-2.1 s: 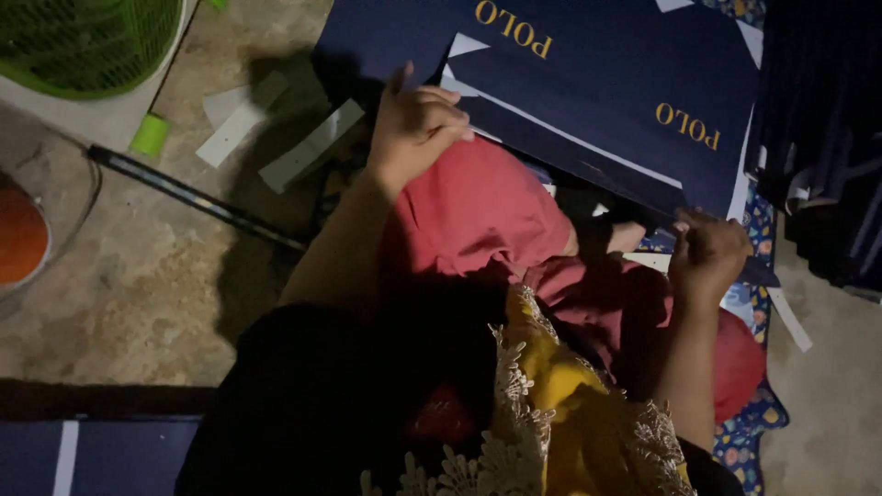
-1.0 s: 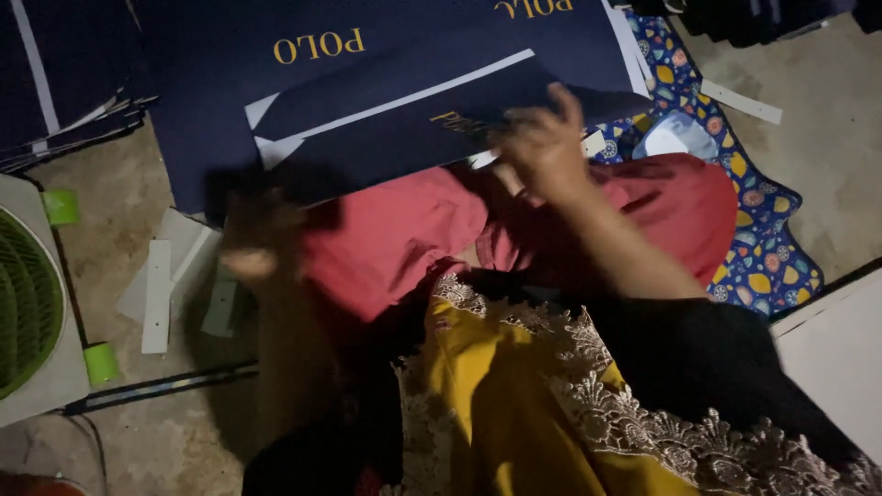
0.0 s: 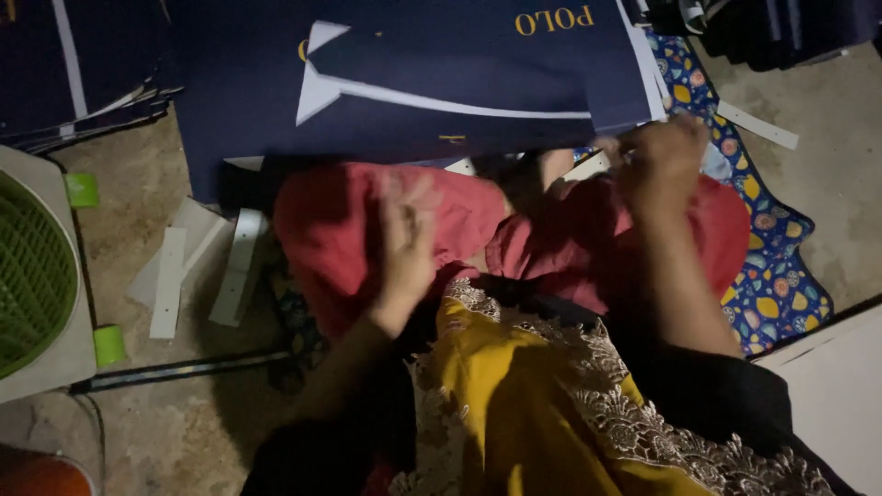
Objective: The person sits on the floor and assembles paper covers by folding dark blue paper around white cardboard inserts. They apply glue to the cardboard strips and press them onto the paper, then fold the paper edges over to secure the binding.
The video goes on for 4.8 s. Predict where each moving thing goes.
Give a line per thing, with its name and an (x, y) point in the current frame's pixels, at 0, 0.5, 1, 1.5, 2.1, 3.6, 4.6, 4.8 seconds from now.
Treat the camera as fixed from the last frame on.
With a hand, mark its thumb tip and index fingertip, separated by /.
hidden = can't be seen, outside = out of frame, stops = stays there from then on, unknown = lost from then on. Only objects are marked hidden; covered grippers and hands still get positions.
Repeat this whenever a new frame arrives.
folded navy POLO paper bag: (455, 99) (346, 148) (353, 154) (381, 139) (414, 99) (212, 59) (12, 159) (12, 159)
left hand: (413, 209)/(404, 176) (346, 229)/(300, 208) (319, 268)/(287, 248) (290, 288)/(267, 239) (288, 264)/(240, 209) (300, 284)/(304, 283) (301, 339)/(305, 346) (311, 336)/(310, 340)
right hand: (622, 130)/(641, 145) (454, 198)/(454, 188) (486, 155)/(494, 149) (534, 154)/(536, 131) (590, 128)/(584, 96) (271, 74)/(272, 43) (476, 225)/(468, 199) (545, 241)/(531, 212)

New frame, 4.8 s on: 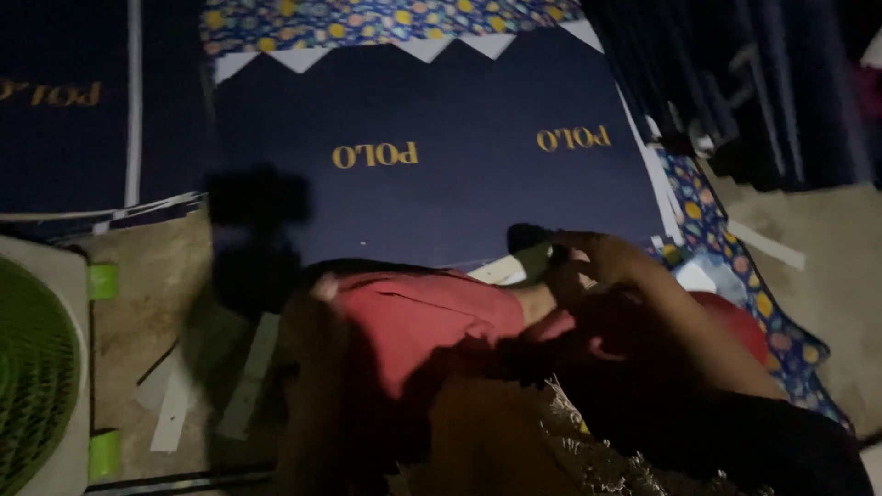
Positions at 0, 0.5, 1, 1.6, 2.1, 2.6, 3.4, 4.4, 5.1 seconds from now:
navy POLO paper sheet with white back: (441, 152) (441, 152) (441, 152) (441, 152) (458, 126) (447, 110) (444, 101) (574, 43) (565, 44)
long punched cardboard strip: hidden hidden hidden hidden hidden hidden hidden (603, 222) (619, 301)
left hand: (341, 302)/(338, 305) (559, 235)/(564, 225) (606, 257)/(616, 217) (600, 233)/(597, 231) (605, 210)/(608, 209) (597, 215)/(602, 187) (566, 188)/(576, 155) outside/(539, 38) (523, 15)/outside
right hand: (563, 267)/(555, 239) (646, 255)/(648, 227) (756, 214)/(757, 201) (682, 195)/(683, 177) (680, 186)/(677, 181) (625, 163)/(635, 168) (643, 177)/(657, 156) (569, 225)/(610, 195) (546, 248)/(607, 193)

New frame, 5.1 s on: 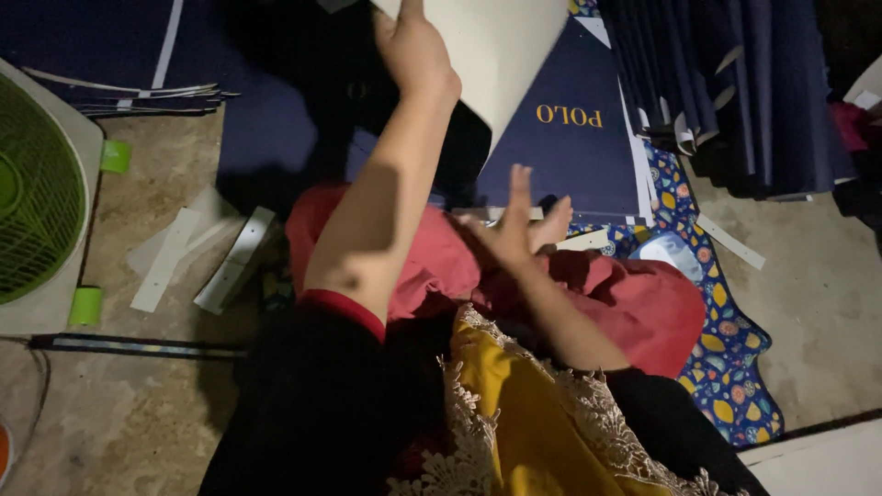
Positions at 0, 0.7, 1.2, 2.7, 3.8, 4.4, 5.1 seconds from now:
navy POLO paper sheet with white back: (489, 48) (363, 85) (379, 106) (447, 120) (421, 117) stops
left hand: outside (323, 139)/(338, 134) (342, 181)/(332, 188) (493, 195)/(507, 178) (484, 153)/(486, 157) (491, 157)/(488, 166) (462, 176)/(460, 168)
right hand: (471, 217)/(521, 165) (542, 152)/(540, 153) (540, 172)/(551, 174) (615, 151)/(598, 163) (499, 165)/(504, 152) (509, 159)/(511, 160) (492, 174)/(490, 149)

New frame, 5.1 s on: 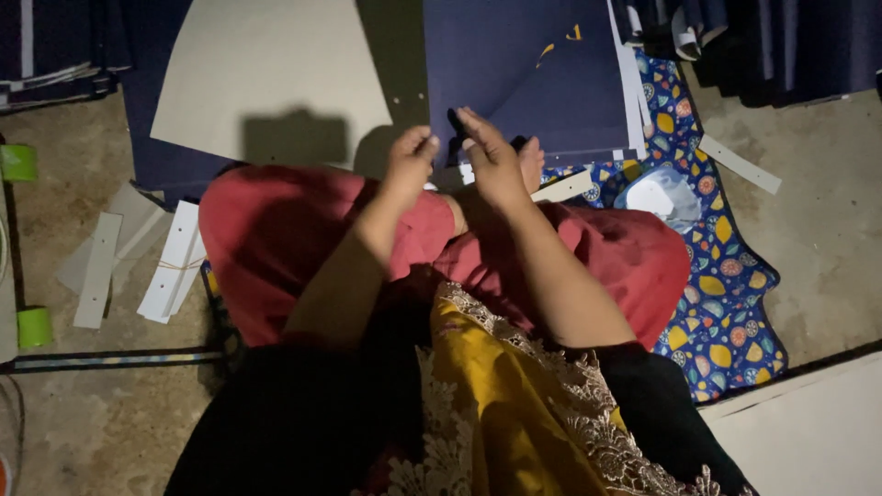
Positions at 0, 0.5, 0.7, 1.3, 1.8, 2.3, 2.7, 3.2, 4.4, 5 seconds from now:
navy POLO paper sheet with white back: (372, 76) (361, 81) (359, 82) (354, 80) (346, 93) (421, 70) (448, 78) (407, 97) stops
left hand: (436, 139)/(434, 129) (425, 120)/(428, 118) (421, 119)/(427, 118) (422, 124)/(423, 120) (479, 148)/(492, 131) (402, 144)/(421, 131) (275, 125)/(285, 125) (338, 160)/(346, 144) (361, 169)/(377, 156) (360, 176)/(371, 167)
right hand: (466, 141)/(459, 110) (450, 151)/(450, 136) (445, 152)/(448, 137) (448, 148)/(452, 142) (479, 138)/(492, 137) (543, 136)/(515, 131) (607, 137)/(589, 128) (554, 141)/(557, 125) (376, 171)/(377, 161) (373, 174)/(377, 166)

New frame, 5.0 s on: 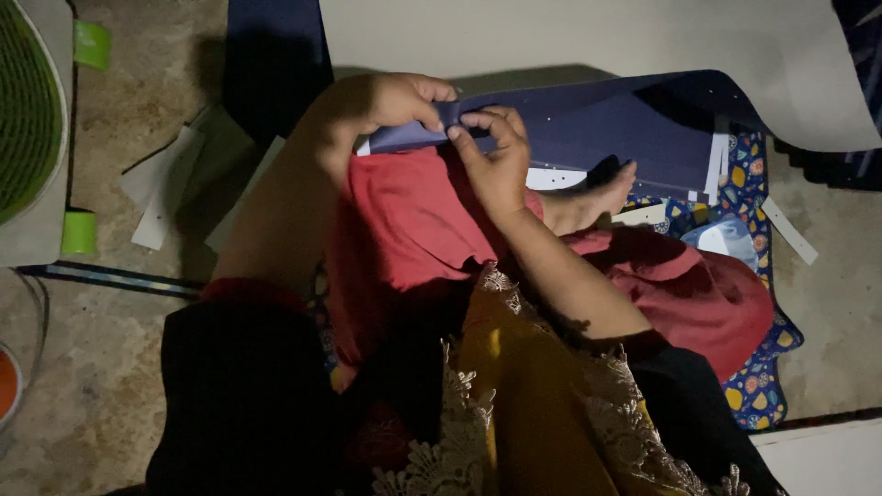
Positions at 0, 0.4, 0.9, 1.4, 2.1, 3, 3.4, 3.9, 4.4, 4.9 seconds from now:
navy POLO paper sheet with white back: (593, 44) (574, 42) (579, 47) (601, 57) (659, 48) (628, 41) (688, 30) stops
white punched cardboard strip: hidden hidden hidden hidden hidden (513, 171) (547, 181) (610, 125) (659, 129) (672, 124)
pair of white punched cardboard strips: hidden hidden hidden hidden hidden (514, 173) (550, 183) (614, 124) (666, 125) (680, 117)
left hand: (440, 127)/(454, 120) (442, 126)/(454, 117) (442, 119)/(457, 108) (446, 124)/(460, 110) (441, 117)/(453, 108) (491, 144)/(499, 140) (518, 167)/(522, 167) (569, 156)/(563, 135) (621, 155)/(617, 132) (632, 149)/(639, 134)
right hand: (455, 128)/(463, 120) (457, 125)/(464, 120) (472, 121)/(468, 124) (463, 119)/(467, 121) (468, 130)/(465, 129) (538, 188)/(547, 179) (615, 199)/(612, 187) (615, 144)/(633, 126) (627, 146)/(645, 111) (635, 140)/(659, 102)

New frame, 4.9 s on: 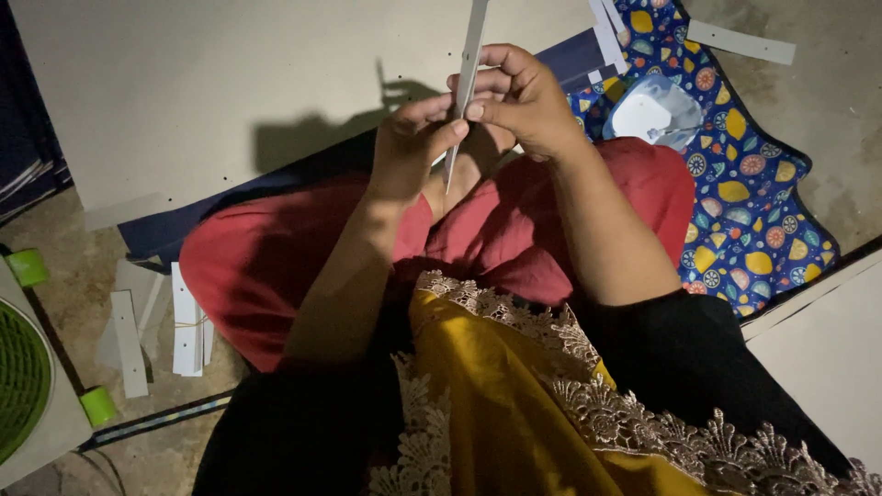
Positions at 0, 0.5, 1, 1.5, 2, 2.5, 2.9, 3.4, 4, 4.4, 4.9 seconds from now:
white punched cardboard strip: (464, 94) (458, 105) (444, 118) (447, 84) (455, 85) (457, 89) (452, 117) (412, 67) (377, 158) stops
pair of white punched cardboard strips: (467, 83) (481, 73) (478, 65) (476, 70) (471, 71) (469, 70) (471, 74) (489, 71) (487, 76) (509, 58) (526, 58)
left hand: (465, 125)/(469, 102) (454, 118)/(466, 106) (444, 107)/(455, 96) (456, 111)/(460, 107) (464, 118)/(461, 83) (463, 119)/(451, 89) (454, 113)/(467, 95) (414, 114)/(406, 92) (461, 135)/(462, 109) (468, 123)/(482, 112) (484, 129)/(494, 127)
right hand: (465, 113)/(466, 61) (474, 104)/(467, 47) (467, 95)/(468, 44) (470, 92)/(474, 42) (460, 102)/(466, 47) (463, 101)/(465, 47) (471, 97)/(471, 55) (500, 68)/(504, 28) (490, 79)/(506, 34) (504, 67)/(520, 35) (525, 54)/(538, 31)

